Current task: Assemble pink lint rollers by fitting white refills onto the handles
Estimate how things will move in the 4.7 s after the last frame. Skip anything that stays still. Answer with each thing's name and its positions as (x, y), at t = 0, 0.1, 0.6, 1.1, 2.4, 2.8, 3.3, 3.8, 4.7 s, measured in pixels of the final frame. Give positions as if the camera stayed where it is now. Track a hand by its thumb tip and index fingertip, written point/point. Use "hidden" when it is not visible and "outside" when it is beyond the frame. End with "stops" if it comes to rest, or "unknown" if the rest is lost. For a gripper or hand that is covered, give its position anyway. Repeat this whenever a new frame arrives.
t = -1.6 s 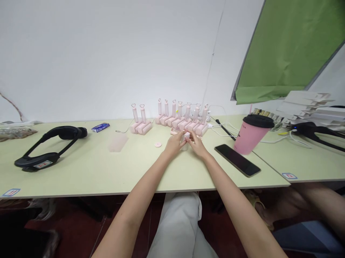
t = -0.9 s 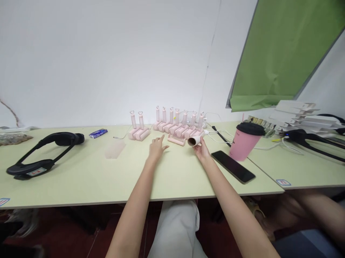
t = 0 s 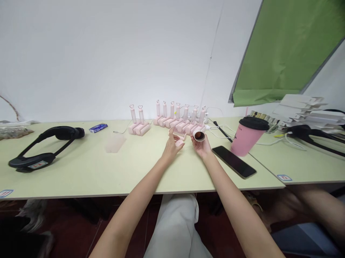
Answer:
white lint refill roll: (198, 135) (198, 135) (191, 137) (189, 136) (169, 139) (172, 140) (150, 138) (152, 133) (152, 133)
round pink end cap: (179, 143) (186, 139) (191, 134) (189, 133) (162, 134) (155, 136) (147, 139) (145, 134) (145, 134)
pink roller frame: (180, 135) (180, 135) (180, 135) (180, 135) (180, 135) (180, 135) (180, 135) (178, 138) (166, 144)
left hand: (183, 144)/(173, 128) (190, 142)/(176, 127) (193, 139)/(189, 130) (191, 137)/(188, 128) (162, 133)/(161, 133) (173, 135)/(169, 128) (164, 140)/(163, 128) (173, 142)/(175, 134) (162, 143)/(161, 138)
right hand: (201, 132)/(195, 133) (199, 132)/(194, 134) (193, 134)/(189, 135) (193, 133)/(189, 135) (177, 145)/(175, 144) (193, 137)/(193, 133) (190, 142)/(191, 142) (182, 143)/(182, 137) (180, 145)/(176, 138)

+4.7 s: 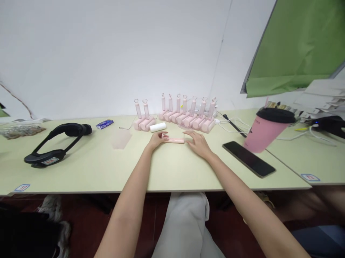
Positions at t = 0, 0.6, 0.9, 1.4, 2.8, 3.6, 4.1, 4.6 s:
white lint refill roll: (158, 128) (156, 128) (168, 126) (165, 138) (170, 134) (166, 135) (169, 131) (175, 132)
round pink end cap: (151, 129) (153, 128) (162, 127) (158, 137) (160, 136) (161, 143) hidden hidden
pink roller frame: (174, 140) (145, 134) (157, 137) (163, 142) (162, 140) (167, 137) (172, 137) (179, 140)
left hand: (169, 140)/(168, 134) (147, 139)/(142, 135) (158, 140)/(155, 134) (165, 145)/(162, 139) (165, 141)/(164, 131) (171, 147)/(165, 133) (177, 137)/(171, 124) (182, 138)/(176, 126)
right hand: (189, 141)/(184, 134) (160, 131)/(156, 125) (172, 129)/(168, 122) (169, 139)/(164, 132) (170, 134)/(173, 120) (172, 129)/(168, 123) (174, 129)/(174, 122) (181, 128)/(176, 125)

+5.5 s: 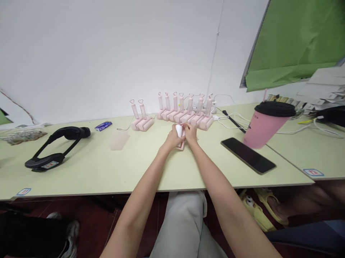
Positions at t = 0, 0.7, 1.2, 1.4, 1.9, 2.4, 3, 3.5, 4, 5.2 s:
white lint refill roll: (179, 130) (178, 131) (160, 133) (159, 131) (150, 135) (153, 134) stops
pink roller frame: (182, 142) (182, 140) (166, 133) (164, 130) (163, 131) stops
translucent roller handle: (183, 127) (183, 127) (183, 127) (183, 127) (183, 127) (181, 131) (178, 136) (178, 139) (179, 139) (182, 142)
pink heart-shaped handle cap: (195, 138) (195, 138) (195, 138) (193, 137) (187, 135) (182, 133) (192, 133) (185, 136) (183, 137) (186, 141)
left hand: (184, 137)/(178, 127) (186, 134)/(168, 122) (162, 124)/(160, 125) (157, 123)/(156, 123) (165, 133)/(157, 125) (177, 137)/(178, 126) (182, 138)/(177, 137) (181, 141)/(177, 139) (182, 141)/(177, 140) (184, 145)/(180, 143)
right hand: (184, 123)/(179, 126) (183, 121)/(179, 125) (216, 124)/(212, 121) (227, 130)/(224, 128) (204, 128)/(203, 125) (182, 134)/(181, 132) (188, 136)/(188, 135) (184, 138)/(184, 135) (186, 137)/(183, 138) (188, 140)/(189, 141)

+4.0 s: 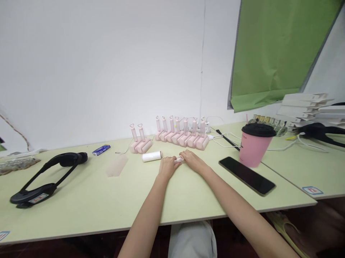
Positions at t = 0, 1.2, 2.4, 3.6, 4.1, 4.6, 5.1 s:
white lint refill roll: (151, 156) (151, 156) (151, 156) (151, 156) (151, 156) (149, 156) (161, 148)
pink roller frame: (161, 154) (161, 154) (161, 154) (161, 154) (161, 154) (163, 151) (166, 149)
translucent roller handle: (177, 161) (181, 164) (193, 159) (196, 162) (194, 159) (184, 155) (183, 155)
pink heart-shaped handle cap: (182, 158) (185, 162) (196, 156) (196, 159) (195, 156) (193, 153) (191, 154)
left hand: (181, 163)/(176, 161) (183, 166)/(179, 165) (191, 159)/(189, 159) (191, 161)/(192, 164) (190, 159)/(190, 157) (168, 161)/(166, 147) (165, 146)/(161, 146)
right hand: (184, 158)/(182, 160) (187, 161)/(188, 162) (194, 156)/(194, 158) (196, 160)/(197, 162) (194, 158)/(195, 158) (192, 156)/(191, 154) (191, 154)/(188, 152)

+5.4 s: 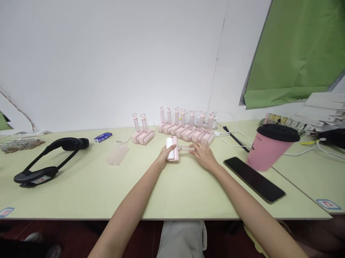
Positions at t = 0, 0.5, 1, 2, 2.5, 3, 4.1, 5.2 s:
white lint refill roll: (170, 148) (171, 148) (172, 148) (173, 147) (174, 149) (178, 148) (177, 147) (177, 151)
pink roller frame: (176, 149) (176, 149) (177, 149) (179, 149) (180, 151) (183, 151) (183, 149) (183, 152)
translucent roller handle: (186, 148) (187, 150) (186, 150) (186, 153) (187, 154) (190, 154) (190, 151) (189, 154)
translucent pink roller cover: (118, 155) (118, 155) (118, 155) (118, 155) (152, 146) (173, 148) (173, 145) (170, 153)
left hand: (176, 145)/(175, 146) (176, 145)/(175, 146) (177, 145)/(176, 144) (141, 137)/(139, 134) (153, 135)/(153, 136) (170, 138)/(173, 140) (169, 136)/(170, 135) (173, 142)/(173, 143)
right hand: (191, 151)/(190, 147) (191, 152)/(190, 147) (190, 153)/(189, 148) (188, 154)/(190, 153) (188, 155)/(190, 154) (191, 155)/(191, 154) (191, 153)/(192, 150) (192, 156)/(191, 158)

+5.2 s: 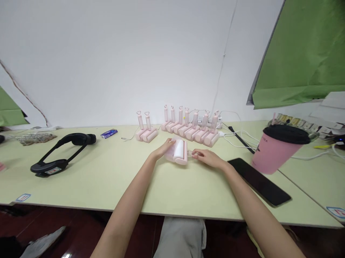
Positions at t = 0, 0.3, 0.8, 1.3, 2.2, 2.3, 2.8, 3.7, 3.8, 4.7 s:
white lint refill roll: (179, 150) (180, 148) (179, 151) (178, 149) (181, 149) (182, 149) (181, 147) (180, 149) (182, 151) (156, 136)
pink roller frame: (185, 152) (187, 150) (185, 154) (184, 153) (187, 152) (187, 151) (188, 148) (186, 149) (187, 151) (157, 134)
translucent roller handle: (191, 154) (192, 153) (190, 155) (190, 155) (192, 153) (191, 151) (194, 146) (192, 148) (192, 149) (154, 125)
translucent pink roller cover: (172, 152) (171, 151) (169, 153) (170, 152) (178, 148) (178, 148) (178, 146) (179, 151) (181, 152) (156, 138)
left hand: (175, 141)/(175, 142) (174, 139)/(175, 143) (175, 141)/(172, 143) (174, 141)/(172, 144) (179, 142)/(177, 137) (179, 142)/(177, 135) (176, 144)/(171, 133) (178, 141)/(179, 145) (180, 143)/(179, 145) (157, 139)/(154, 133)
right hand: (194, 156)/(193, 158) (194, 155)/(194, 159) (193, 156)/(194, 161) (191, 157)/(192, 159) (189, 156)/(190, 151) (190, 154)/(189, 147) (195, 148)/(190, 141) (195, 149)/(192, 144) (195, 150)/(191, 146) (200, 150)/(193, 147)

